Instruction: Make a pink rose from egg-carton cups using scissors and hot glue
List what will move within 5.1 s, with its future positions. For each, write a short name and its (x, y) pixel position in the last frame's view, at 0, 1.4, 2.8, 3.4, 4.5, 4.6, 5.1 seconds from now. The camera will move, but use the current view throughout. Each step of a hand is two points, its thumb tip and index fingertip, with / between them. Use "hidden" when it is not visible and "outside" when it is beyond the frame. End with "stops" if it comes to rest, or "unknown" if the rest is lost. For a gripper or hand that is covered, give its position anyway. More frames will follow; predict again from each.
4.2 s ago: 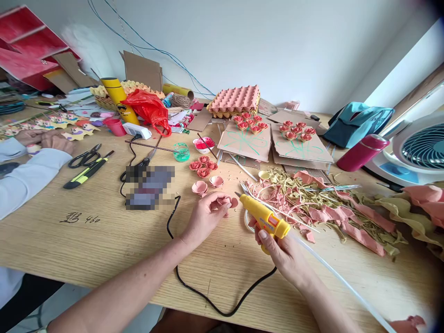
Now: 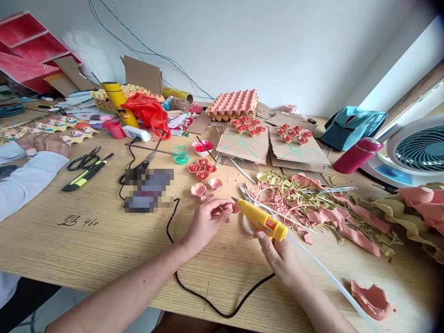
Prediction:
yellow hot glue gun: (262, 221) (262, 210) (263, 212) (259, 214) (260, 213) stops
pink egg-carton rose: (232, 208) (244, 218) (242, 236) (242, 236) (242, 237) (242, 237) (243, 234)
left hand: (233, 209)/(233, 208) (247, 227)/(240, 219) (241, 242)/(243, 238) (240, 241)/(243, 237) (240, 244)/(246, 239) (240, 244)/(246, 239) (241, 237)/(246, 235)
right hand: (257, 231)/(254, 233) (245, 219)/(245, 220) (253, 222)/(252, 220) (253, 223)/(250, 221) (253, 223)/(251, 222) (253, 223)/(251, 222) (253, 223)/(251, 218)

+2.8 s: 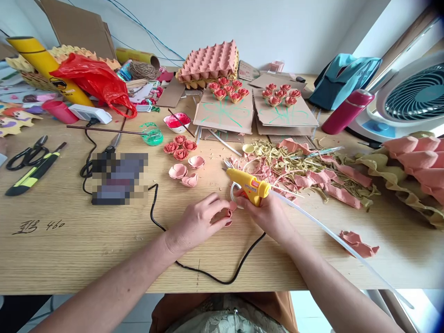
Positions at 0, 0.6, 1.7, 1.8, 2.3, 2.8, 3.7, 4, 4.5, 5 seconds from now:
pink egg-carton rose: (229, 212) (230, 212) (229, 213) (229, 213) (230, 210) (229, 203) (228, 202) (228, 202) (229, 206) (229, 206)
left hand: (228, 218)/(230, 214) (228, 217)/(230, 213) (228, 220)/(233, 215) (228, 220)/(233, 215) (228, 213)/(233, 211) (225, 209)/(232, 204) (225, 208)/(231, 204) (224, 208)/(230, 201) (222, 207)/(230, 204) (221, 209)/(229, 207)
right hand: (239, 197)/(238, 195) (239, 198)/(236, 197) (239, 198)/(237, 197) (239, 198)/(237, 197) (239, 198)/(237, 193) (232, 204)/(233, 198) (231, 204)/(231, 199) (229, 206)/(232, 198) (230, 208)/(231, 204) (231, 208)/(230, 202)

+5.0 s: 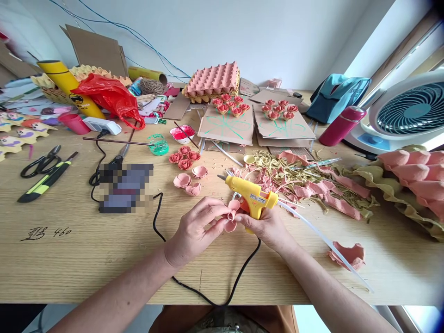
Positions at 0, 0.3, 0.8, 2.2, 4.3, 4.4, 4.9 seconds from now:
yellow hot glue gun: (252, 196) (251, 196) (250, 196) (250, 196) (254, 192) (252, 191) (258, 189)
pink egg-carton rose: (232, 216) (232, 216) (229, 215) (231, 214) (222, 208) stops
left hand: (224, 218)/(232, 216) (224, 218)/(232, 216) (226, 222)/(231, 219) (230, 223)/(234, 212) (226, 216)/(224, 208) (226, 214)/(223, 206) (226, 214)/(223, 203)
right hand: (233, 217)/(233, 211) (234, 216)/(232, 210) (232, 218)/(230, 209) (233, 215)/(232, 211) (246, 199)/(244, 209) (247, 199)/(244, 208) (253, 197)/(248, 205)

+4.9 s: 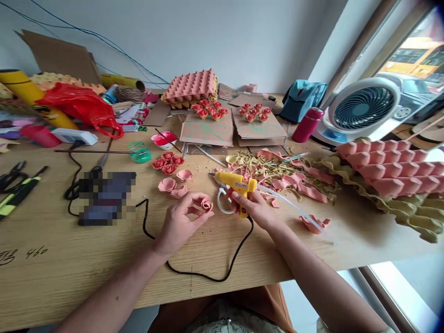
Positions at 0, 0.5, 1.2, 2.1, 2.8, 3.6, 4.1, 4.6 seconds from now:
yellow hot glue gun: (236, 185) (238, 196) (235, 199) (235, 202) (235, 201) (235, 201) (234, 201) (231, 200)
pink egg-carton rose: (205, 204) (196, 200) stops
left hand: (210, 211)/(207, 202) (202, 203)/(201, 197) (199, 201)/(198, 189) (199, 201)/(198, 190) (199, 202)/(198, 192) stops
right hand: (232, 192)/(230, 201) (235, 202)/(228, 208) (231, 207)/(225, 208) (229, 212)/(227, 211) (231, 212)/(229, 212) (230, 211)/(230, 213) (230, 210)/(228, 212) (226, 208)/(226, 213)

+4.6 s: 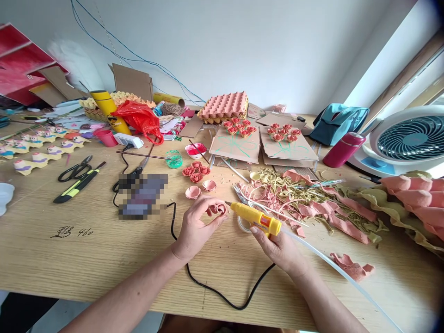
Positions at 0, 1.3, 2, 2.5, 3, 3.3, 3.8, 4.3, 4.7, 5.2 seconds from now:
yellow hot glue gun: (255, 218) (253, 209) (251, 210) (251, 210) (251, 210) (255, 209) (258, 213) (260, 209) (258, 211) (252, 214)
pink egg-carton rose: (219, 209) (232, 227) (232, 230) (232, 232) (232, 231) (230, 229) (236, 238) (231, 232) (227, 225) (231, 228)
left hand: (224, 212)/(224, 207) (235, 228)/(235, 227) (234, 229)/(236, 231) (234, 233)/(235, 235) (234, 231)/(235, 233) (233, 229)/(234, 231) (237, 237)/(241, 238) (234, 233)/(236, 235) (231, 226)/(232, 228) (231, 228)/(236, 230)
right hand: (251, 227)/(248, 231) (241, 223)/(241, 220) (240, 227)/(241, 220) (240, 230)/(240, 222) (241, 228)/(239, 222) (244, 225)/(239, 221) (243, 231)/(238, 219) (250, 222)/(244, 217) (245, 223)/(246, 219) (240, 228)/(242, 222)

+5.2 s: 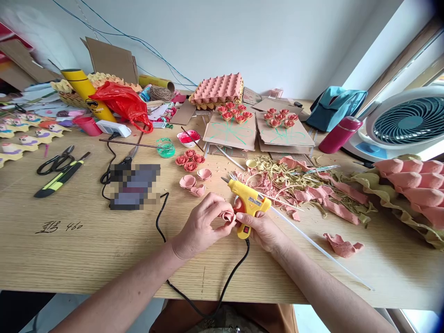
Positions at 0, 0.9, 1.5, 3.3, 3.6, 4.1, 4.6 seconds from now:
pink egg-carton rose: (228, 216) (229, 216) (230, 216) (227, 218) (228, 220) (226, 214) (236, 212)
left hand: (228, 216)/(232, 217) (229, 219)/(233, 217) (233, 220)/(234, 218) (234, 221)/(234, 217) (235, 222)/(234, 219) (236, 217)/(232, 215) (233, 219)/(233, 202)

